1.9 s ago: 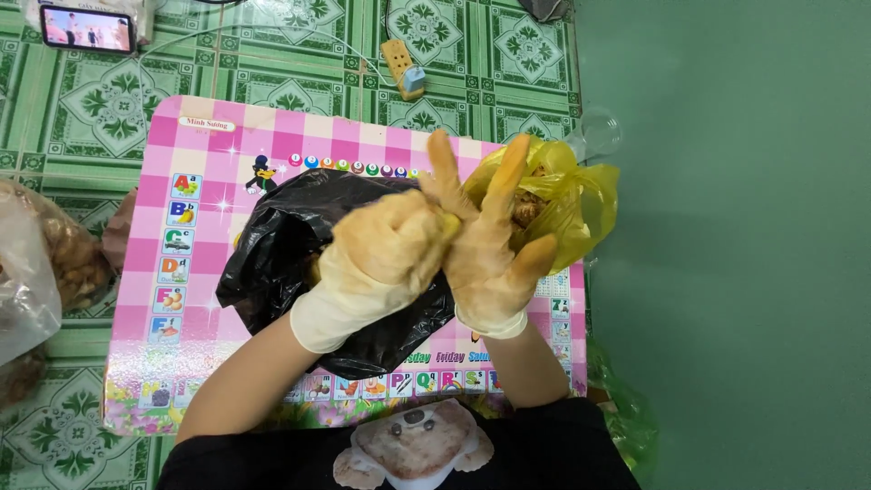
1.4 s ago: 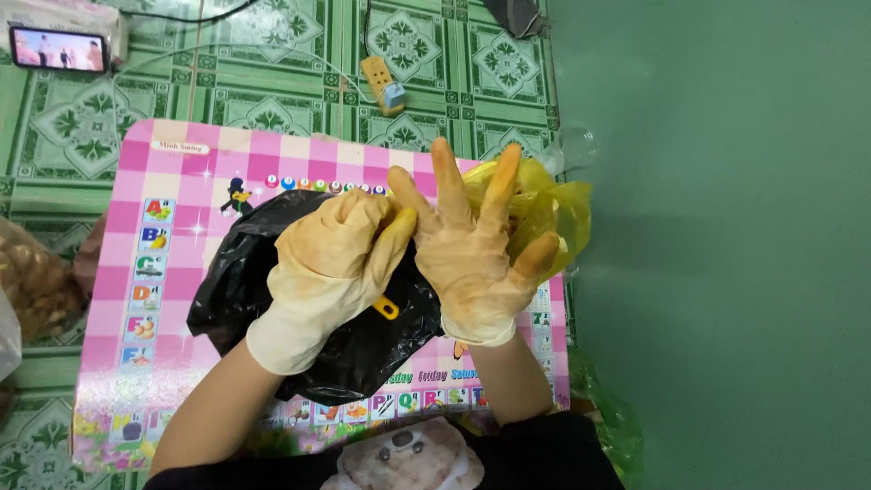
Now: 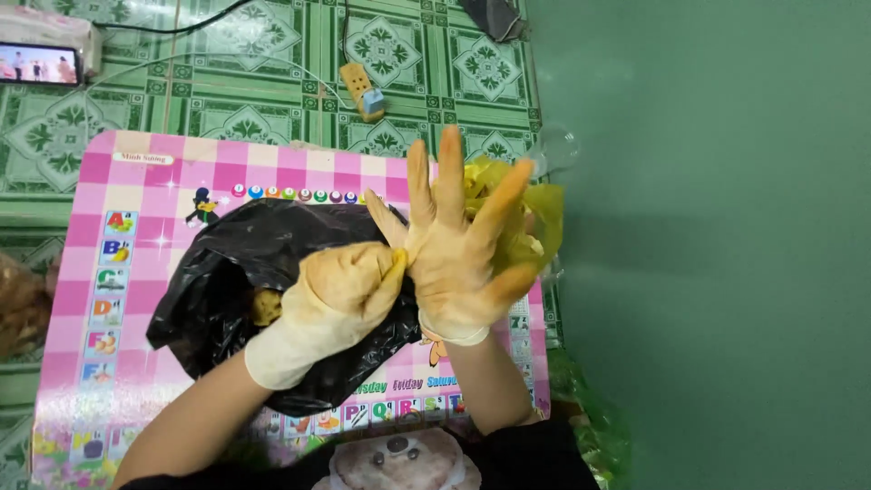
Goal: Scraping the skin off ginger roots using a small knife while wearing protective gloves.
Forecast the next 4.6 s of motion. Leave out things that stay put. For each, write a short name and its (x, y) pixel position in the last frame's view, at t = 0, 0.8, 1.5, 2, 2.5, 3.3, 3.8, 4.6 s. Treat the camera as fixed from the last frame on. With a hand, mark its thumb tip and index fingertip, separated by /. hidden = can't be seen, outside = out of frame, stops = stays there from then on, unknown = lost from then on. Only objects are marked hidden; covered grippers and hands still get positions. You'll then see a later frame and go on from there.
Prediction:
left hand: (394, 261)/(368, 286) (451, 351)/(438, 348) (457, 358)/(458, 352) (457, 368)/(461, 340) (467, 348)/(443, 362) (187, 339)/(250, 178) (48, 277)/(219, 166) (210, 337)/(238, 195)
right hand: (532, 270)/(518, 169) (548, 221)/(517, 142) (546, 243)/(534, 153) (596, 246)/(555, 161) (581, 216)/(534, 142) (302, 313)/(331, 325) (393, 242)/(364, 214) (353, 305)/(350, 294)

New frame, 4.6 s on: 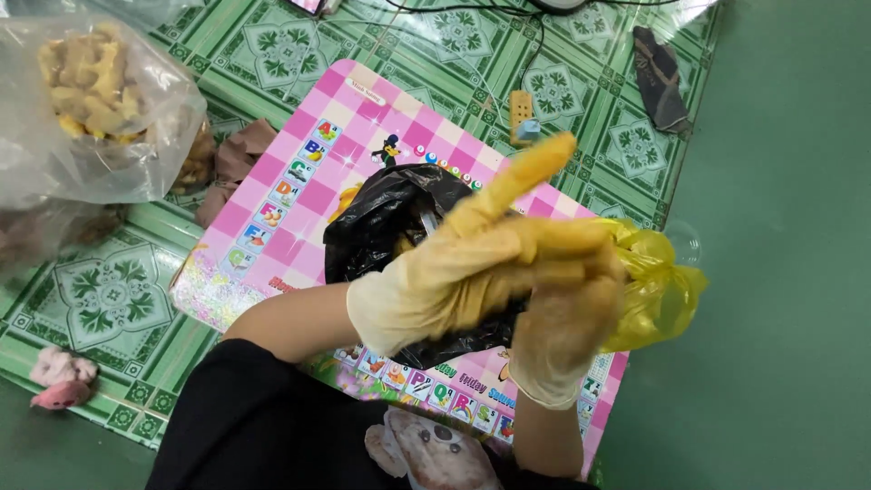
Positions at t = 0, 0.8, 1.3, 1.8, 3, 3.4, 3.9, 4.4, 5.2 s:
small knife with yellow handle: (430, 225) (430, 225) (430, 225) (430, 225) (488, 245) (479, 252) (487, 254) stops
black plastic bag with peelings: (401, 238) (401, 238) (401, 238) (401, 238) (462, 215) (455, 207) (448, 204) (446, 205) (447, 211)
left hand: (525, 236)/(561, 145) (498, 196)/(501, 199) outside (382, 335)/(395, 310) (443, 255)/(455, 192) (451, 277)/(483, 238) (428, 225)/(433, 178) (423, 220)/(429, 179) (417, 235)/(423, 202)
right hand: (584, 273)/(576, 264) (493, 294)/(491, 306) (605, 322)/(588, 309) (438, 336)/(438, 319) (493, 279)/(497, 252) (487, 285)/(484, 279) (487, 283)/(482, 281) (489, 292)/(493, 293) (502, 277)/(479, 250)

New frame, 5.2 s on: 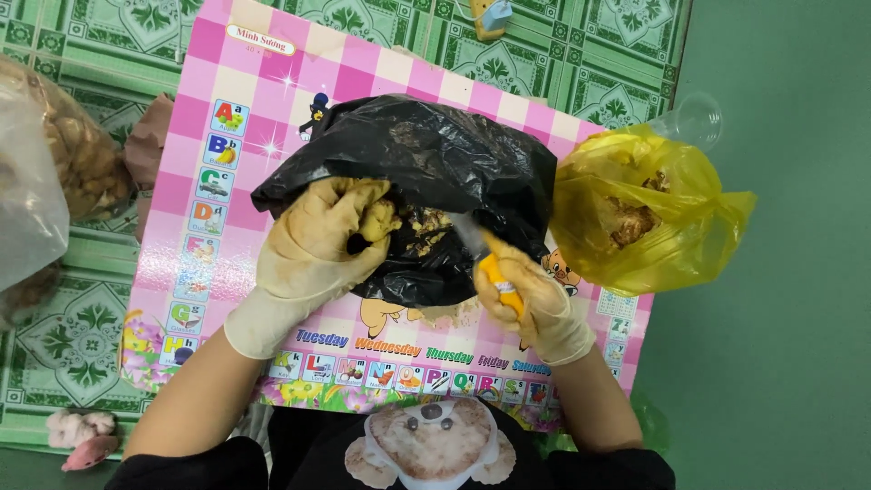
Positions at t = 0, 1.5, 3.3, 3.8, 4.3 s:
small knife with yellow handle: (487, 261) (482, 291) (570, 178) (491, 210) (510, 216)
black plastic bag with peelings: (419, 197) (421, 224) (431, 271) (412, 229) (410, 257)
left hand: (390, 238)/(386, 193) (369, 253)/(366, 239) (432, 360)/(415, 372) (392, 244)/(380, 252) (406, 337)/(395, 331)
right hand: (506, 259)/(471, 230) (487, 333)/(498, 283) (589, 226)/(602, 160) (473, 228)/(464, 220) (483, 237)/(468, 211)

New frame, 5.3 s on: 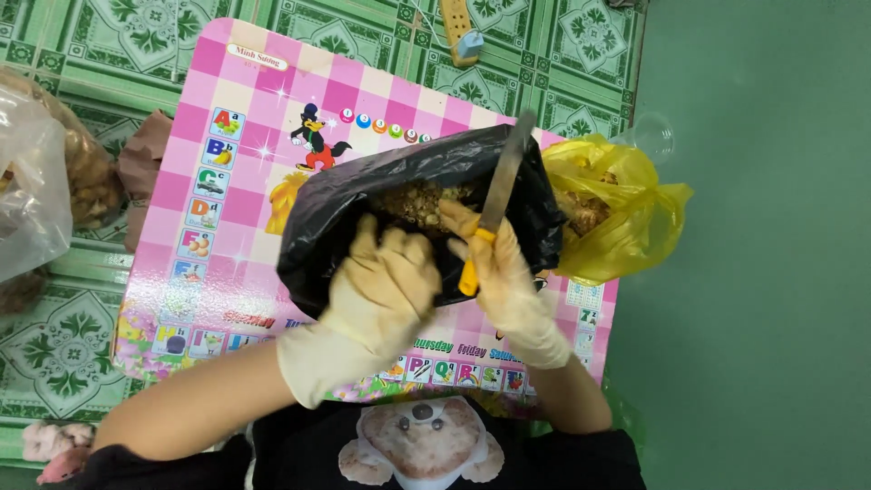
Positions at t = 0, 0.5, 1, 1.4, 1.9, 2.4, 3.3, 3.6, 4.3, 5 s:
small knife with yellow handle: (491, 215) (498, 232) (443, 257) (417, 260) (424, 251) (418, 272) (393, 275) (389, 267) (383, 272) (447, 235)
partly peeled ginger piece: hidden (435, 294) (395, 210) (408, 230) (411, 249) (413, 248) (406, 252) (403, 249) (403, 256) (405, 246)
left hand: (396, 266)/(393, 259) (443, 315)/(436, 279) (436, 230)/(428, 193) (417, 267)/(412, 241) (401, 276)/(386, 262) (407, 274)/(436, 225) (413, 270)/(422, 246) (407, 243)/(417, 243) (421, 272)/(418, 258) (427, 274)/(412, 230)
right hand: (483, 227)/(468, 231) (479, 247)/(458, 230) (455, 273)/(454, 232) (436, 276)/(431, 229) (440, 273)/(437, 234) (438, 285)/(431, 233) (423, 297)/(415, 258) (416, 293)/(412, 258) (420, 286)/(414, 265) (443, 264)/(432, 232)

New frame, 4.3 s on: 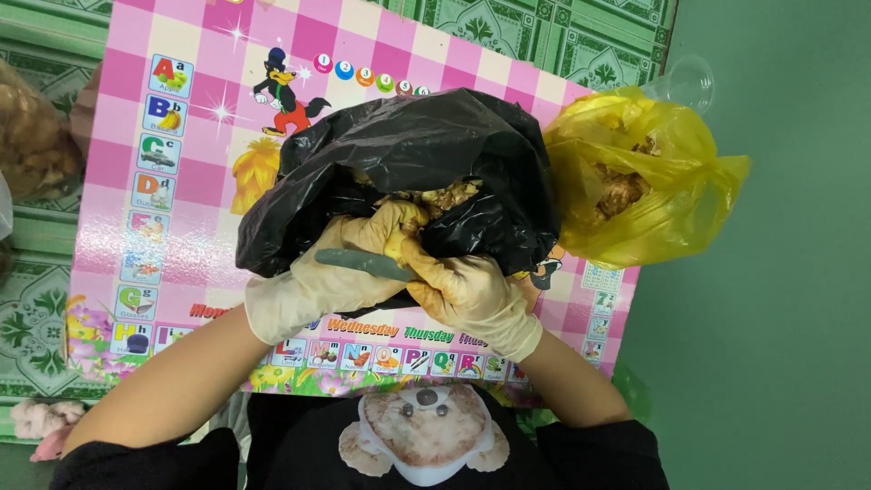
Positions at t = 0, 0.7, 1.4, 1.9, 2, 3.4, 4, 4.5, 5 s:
small knife with yellow handle: (374, 265) (450, 222) (395, 272) (395, 285) (394, 287) (389, 272) (389, 273) (385, 264) (427, 214)
left hand: (420, 263)/(416, 244) (426, 270)/(408, 215) (443, 308)/(432, 245) (432, 318)/(437, 233) (428, 310)/(435, 240) (423, 307)/(428, 259) (422, 299)/(432, 262) (428, 281)/(419, 236) (424, 271)/(408, 229)
right hand: (418, 280)/(411, 257) (446, 258)/(432, 216) (428, 301)/(426, 241) (425, 313)/(432, 245) (424, 316)/(430, 265) (427, 292)/(423, 246) (427, 296)/(425, 256) (435, 279)/(429, 246) (447, 252)/(431, 211)

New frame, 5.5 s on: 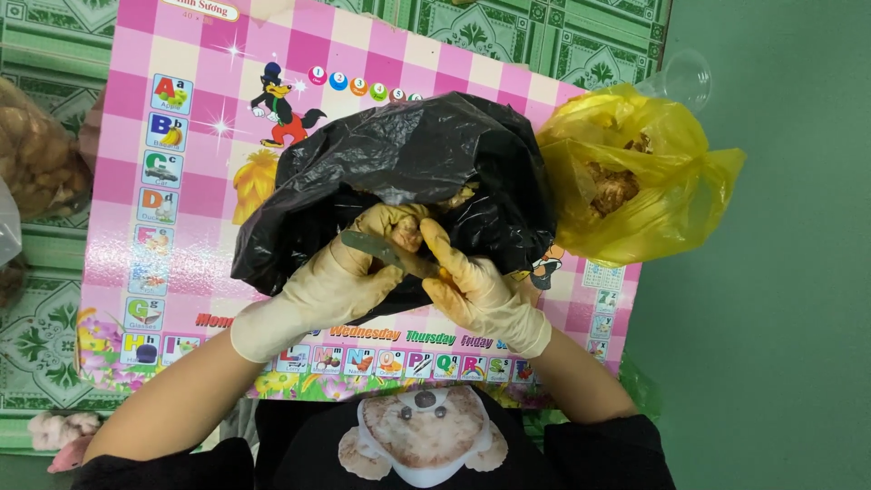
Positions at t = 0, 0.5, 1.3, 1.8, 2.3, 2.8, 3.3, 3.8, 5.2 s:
small knife with yellow handle: (401, 259) (404, 270) (388, 267) (388, 259) (433, 202) (408, 247) (428, 240) (408, 259) (442, 222)
left hand: (407, 264)/(418, 236) (429, 307)/(433, 242) (417, 274)/(423, 251) (418, 279)/(416, 277) (426, 262)/(421, 207) (423, 263)/(427, 216) (423, 270)/(419, 248) (425, 266)/(432, 242) (402, 263)/(413, 231)
right hand: (436, 272)/(430, 227) (434, 285)/(433, 237) (423, 285)/(416, 247) (439, 278)/(417, 248) (465, 240)/(439, 208) (443, 263)/(444, 206) (443, 272)/(439, 214) (432, 267)/(427, 218) (440, 258)/(432, 216)

